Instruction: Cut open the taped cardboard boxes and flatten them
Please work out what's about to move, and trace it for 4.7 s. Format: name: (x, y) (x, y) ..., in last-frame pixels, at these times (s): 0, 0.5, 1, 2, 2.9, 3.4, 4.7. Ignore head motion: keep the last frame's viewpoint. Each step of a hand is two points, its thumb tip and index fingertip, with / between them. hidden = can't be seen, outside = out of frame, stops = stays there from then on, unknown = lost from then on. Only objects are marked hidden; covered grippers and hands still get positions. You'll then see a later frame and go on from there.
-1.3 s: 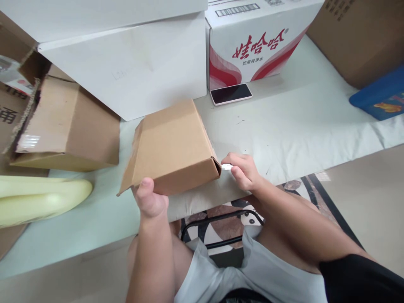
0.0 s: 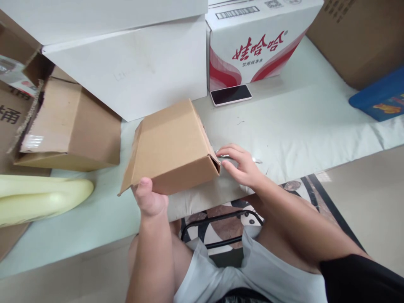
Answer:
small brown cardboard box: (171, 150) (175, 149) (180, 150) (182, 151) stops
left hand: (149, 176)/(136, 142) (142, 179)/(140, 140) (156, 179)/(146, 141) (167, 179)/(160, 154) (168, 181)/(162, 154) (169, 180)/(161, 154) (173, 181)/(163, 156)
right hand: (221, 161)/(214, 158) (223, 167)/(212, 156) (223, 164)/(215, 153) (222, 159)/(218, 159) (221, 158)/(219, 161) stops

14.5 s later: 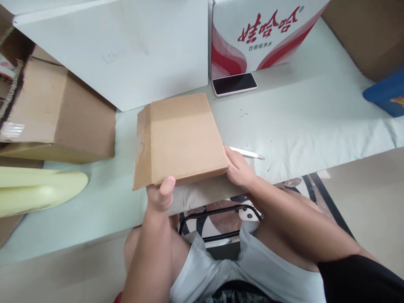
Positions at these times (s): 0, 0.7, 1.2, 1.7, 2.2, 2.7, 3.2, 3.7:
small brown cardboard box: (181, 141) (184, 136) (165, 132) (172, 134) (190, 135) (182, 123) (177, 126) (177, 132)
left hand: (170, 176)/(158, 149) (152, 170)/(153, 146) (134, 166)/(135, 134) (144, 166)/(144, 136) (137, 162)/(155, 141) (171, 166)/(158, 136) unknown
right hand: (218, 153)/(213, 159) (220, 151)/(223, 161) (220, 159)/(215, 158) (219, 154)/(213, 149) (228, 144)/(222, 127) (228, 144)/(226, 140) (227, 144)/(222, 133) (218, 149)/(218, 149)

